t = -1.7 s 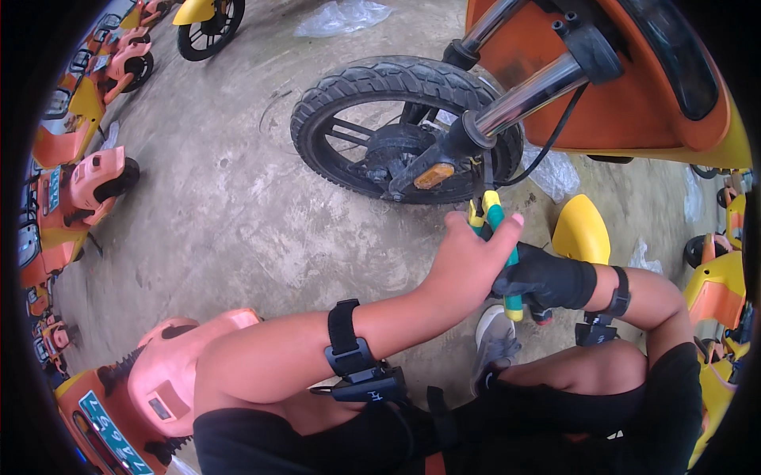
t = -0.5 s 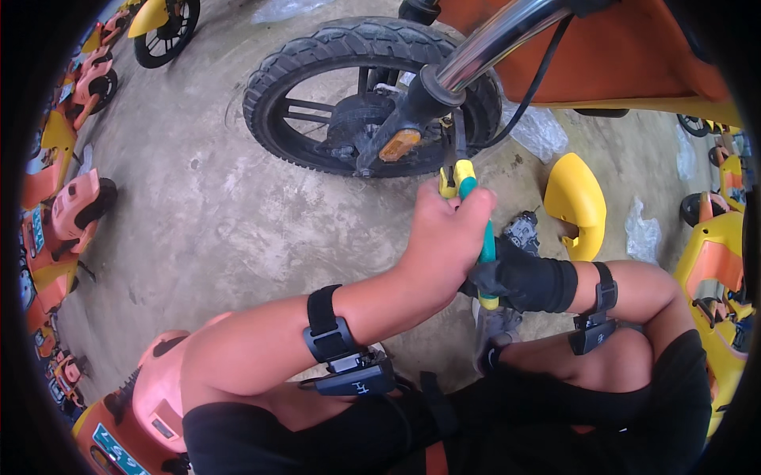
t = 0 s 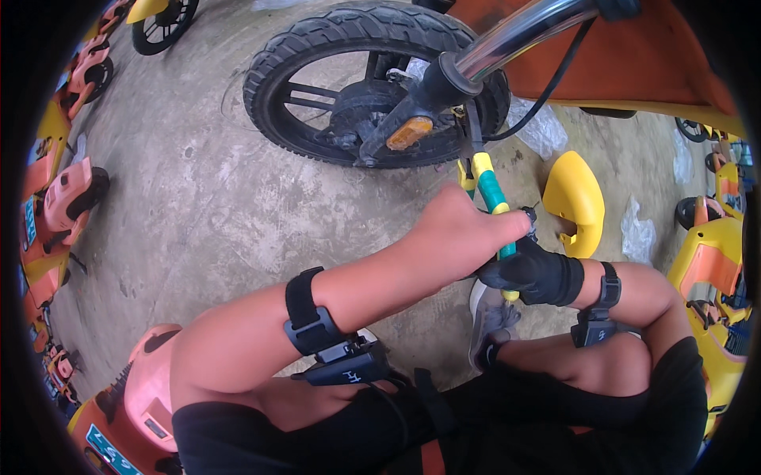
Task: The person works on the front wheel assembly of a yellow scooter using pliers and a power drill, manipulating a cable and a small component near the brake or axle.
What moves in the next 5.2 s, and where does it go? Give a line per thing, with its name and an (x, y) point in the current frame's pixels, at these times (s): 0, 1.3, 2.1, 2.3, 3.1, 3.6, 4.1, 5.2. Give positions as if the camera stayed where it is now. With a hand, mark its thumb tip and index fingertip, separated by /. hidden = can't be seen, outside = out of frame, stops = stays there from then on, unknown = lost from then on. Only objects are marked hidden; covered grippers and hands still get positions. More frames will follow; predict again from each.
green and yellow pliers: (485, 190) (480, 182) (449, 176) (452, 184) (452, 186) (449, 175) (434, 252) (529, 206)
left hand: (516, 224)/(491, 221) (482, 225)/(512, 195) (446, 220)/(479, 187) (468, 214)/(474, 200) (463, 232)/(478, 195) (443, 229)/(478, 187) (438, 288)/(456, 260) (434, 152)/(463, 115)
right hand: (480, 278)/(459, 254) (455, 274)/(466, 242) (411, 249)/(466, 193) (427, 255)/(429, 221) (421, 261)/(458, 198) (418, 241)/(480, 184) (393, 304)/(435, 264) (561, 237)/(538, 218)

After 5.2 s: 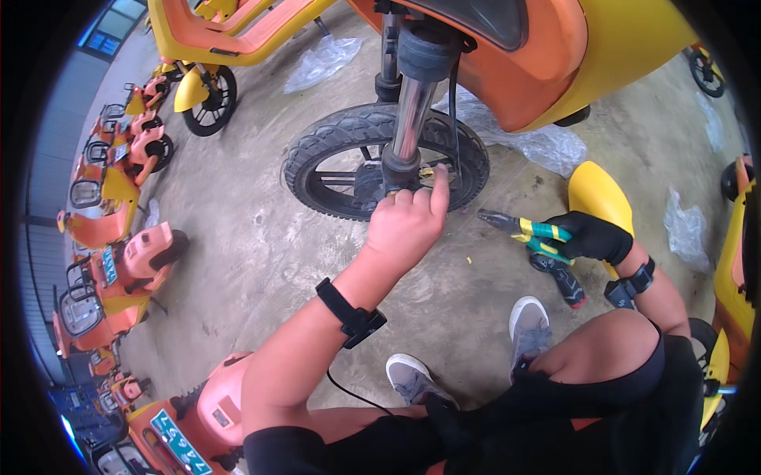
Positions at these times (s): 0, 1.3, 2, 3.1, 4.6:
green and yellow pliers: (529, 233) (486, 197) (480, 183) (475, 180) (496, 160)
left hand: (425, 207)/(438, 173) (493, 218)/(479, 226) (484, 192)/(470, 187) (480, 187)/(470, 193) (456, 208)/(455, 205)
right hand: (564, 256)/(542, 242) (521, 219)/(491, 185) (512, 207)/(481, 174) (495, 203)/(493, 190) (541, 195)/(545, 200)

